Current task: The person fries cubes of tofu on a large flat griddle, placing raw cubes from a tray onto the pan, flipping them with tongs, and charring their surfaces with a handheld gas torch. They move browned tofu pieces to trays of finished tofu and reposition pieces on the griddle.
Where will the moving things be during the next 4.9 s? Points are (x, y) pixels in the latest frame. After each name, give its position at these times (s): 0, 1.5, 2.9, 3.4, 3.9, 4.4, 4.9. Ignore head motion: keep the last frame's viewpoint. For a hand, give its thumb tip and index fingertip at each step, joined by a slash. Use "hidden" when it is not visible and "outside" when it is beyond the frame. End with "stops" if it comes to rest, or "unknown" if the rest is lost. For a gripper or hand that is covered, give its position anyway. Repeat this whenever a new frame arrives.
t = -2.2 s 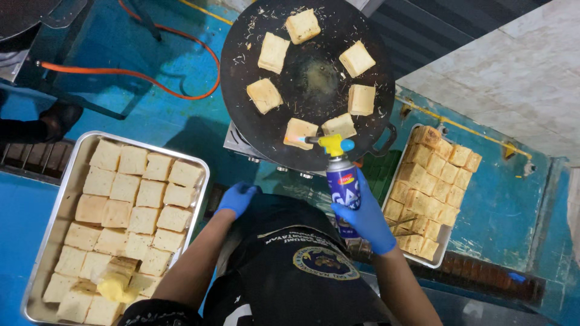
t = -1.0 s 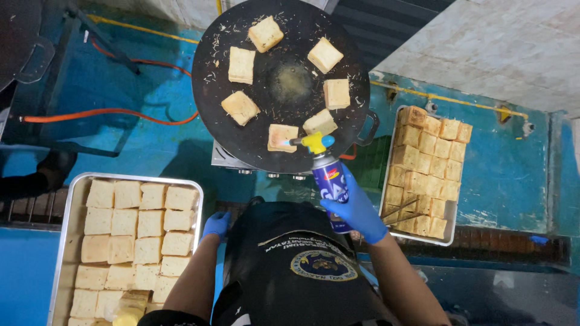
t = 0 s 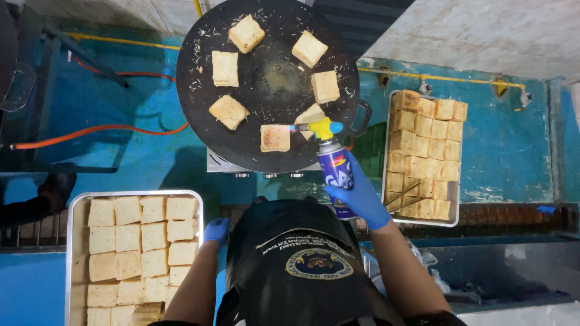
gas torch with purple canister: (335, 167) (332, 169) (334, 173) (347, 155) (344, 168) (341, 178) (353, 172)
right hand: (328, 189)/(345, 152) (325, 187)/(337, 156) (325, 193)/(344, 158) (334, 173)/(356, 142) (333, 187)/(357, 155) (331, 199)/(353, 166) (340, 190)/(365, 161)

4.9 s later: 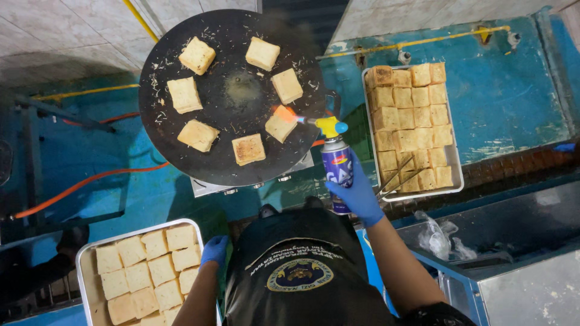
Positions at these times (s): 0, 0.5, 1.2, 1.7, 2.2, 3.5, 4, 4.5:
gas torch with purple canister: (337, 163) (331, 172) (328, 176) (322, 182) (338, 156) (337, 110) (341, 106) (338, 95)
left hand: (230, 229)/(229, 231) (232, 226)/(229, 227) (228, 228)/(225, 230) (224, 228)/(221, 229) (228, 231)/(224, 231) (252, 230)/(253, 231) stops
right hand: (327, 184)/(347, 149) (323, 193)/(341, 158) (320, 197)/(338, 163) (316, 201)/(331, 169) (334, 175)/(346, 146) (342, 131)/(339, 93) (344, 128)/(344, 88) (341, 117)/(342, 80)

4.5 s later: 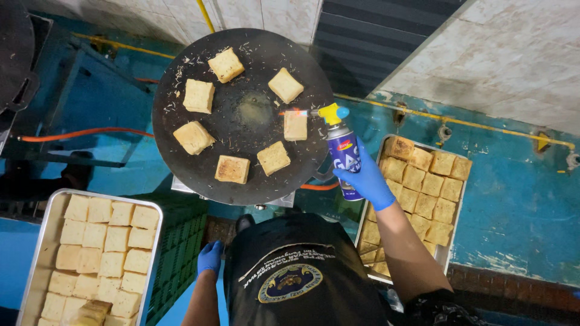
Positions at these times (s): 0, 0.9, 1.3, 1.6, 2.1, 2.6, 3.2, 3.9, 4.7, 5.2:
gas torch with purple canister: (343, 150) (346, 157) (348, 168) (348, 151) (347, 169) (327, 117) (344, 124) (354, 121) (358, 118) (344, 142)
left hand: (221, 235)/(221, 236) (222, 232)/(224, 233) (222, 235)/(223, 237) (220, 234)/(220, 234) (221, 231)/(222, 231) (217, 240)/(217, 241) (220, 238)/(219, 239) (225, 235)/(223, 236) (218, 238)/(216, 239) (205, 215)/(203, 214)
right hand: (336, 173)/(355, 137) (340, 178)/(358, 142) (342, 188)/(357, 153) (342, 170)/(351, 146) (343, 186)/(352, 161) (322, 138)/(334, 102) (338, 144)/(346, 109) (349, 141)/(360, 106) (351, 136)/(363, 106) (335, 157)/(348, 136)

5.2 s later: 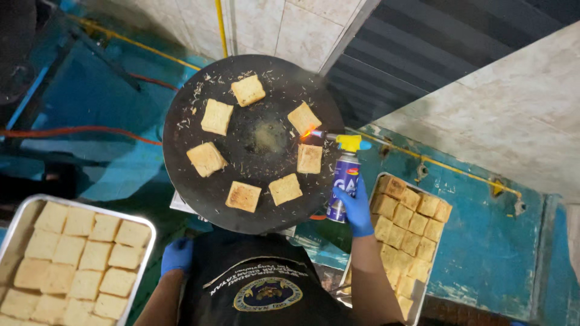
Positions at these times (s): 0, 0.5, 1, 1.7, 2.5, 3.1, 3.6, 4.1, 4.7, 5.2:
gas torch with purple canister: (346, 176) (335, 160) (295, 120) (297, 125) (296, 128) (286, 132) (284, 154) (284, 142) (273, 146) (264, 159)
left hand: (194, 233)/(191, 231) (187, 228)/(182, 226) (181, 229)/(181, 227) (170, 229)/(172, 228) (172, 229)/(172, 228) (172, 230)/(173, 229) (172, 234)/(173, 233) stops
right hand: (337, 190)/(350, 171) (321, 174)/(339, 154) (280, 135)/(302, 105) (284, 141)/(305, 114) (285, 148)/(305, 117) (275, 150)/(294, 116) (276, 174)/(289, 143) (274, 162)/(289, 130) (265, 167)/(281, 130) (259, 181)/(273, 142)

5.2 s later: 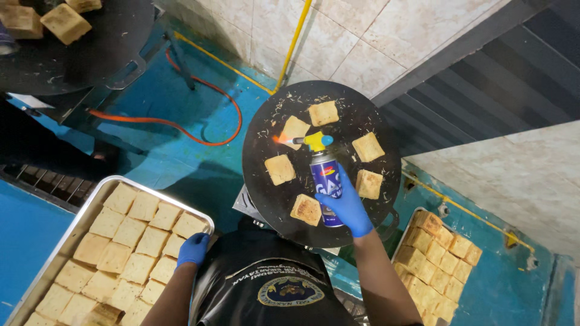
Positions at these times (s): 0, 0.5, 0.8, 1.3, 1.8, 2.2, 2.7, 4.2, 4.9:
gas torch with purple canister: (325, 177) (334, 164) (332, 194) (320, 213) (322, 218) (325, 211) (332, 226) (320, 224) (291, 227)
left hand: (211, 231)/(209, 230) (210, 233)/(208, 232) (212, 230)/(210, 230) (216, 231)/(214, 230) (221, 231)/(219, 230) (223, 230)/(220, 229) (224, 229)/(221, 228) (227, 210)/(228, 209) (285, 240)/(290, 222)
right hand: (319, 196)/(334, 163) (324, 181)/(341, 153) (322, 211)/(338, 179) (315, 235)/(326, 197) (318, 239)/(328, 201) (319, 235)/(332, 197) (325, 248)/(339, 209) (310, 245)/(334, 211) (283, 248)/(311, 215)

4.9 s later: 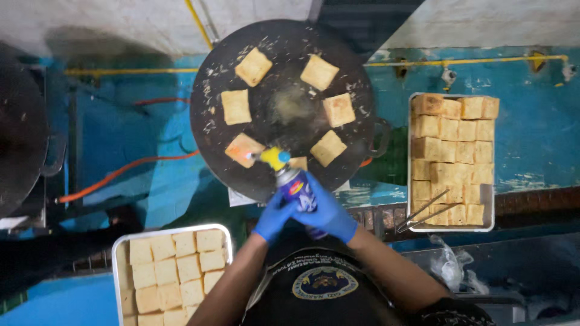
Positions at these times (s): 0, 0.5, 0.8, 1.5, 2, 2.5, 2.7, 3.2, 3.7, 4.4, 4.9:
gas torch with purple canister: (295, 190) (329, 229) (362, 257) outside outside outside stops
metal tongs: (425, 211) (425, 211) (425, 211) (425, 211) (425, 211) (425, 211) (408, 210) (426, 212) (361, 212) (328, 193) (322, 194)
left hand: (298, 203)/(295, 185) (328, 252)/(323, 221) (359, 280)/(365, 255) outside/(436, 295) (300, 230)/(289, 215) (287, 255)/(278, 241) (269, 281)/(260, 269) (259, 316)/(243, 311) (284, 229)/(274, 221) (288, 154)/(287, 139) (288, 165)/(289, 149)
right hand: (295, 215)/(305, 171) (348, 244)/(359, 231) (397, 263)/(379, 272) outside outside (431, 247)/(435, 240) (389, 211)/(394, 213) (395, 218)/(400, 218) (368, 228)/(363, 232) (339, 206)/(340, 213) (328, 219)/(330, 212)

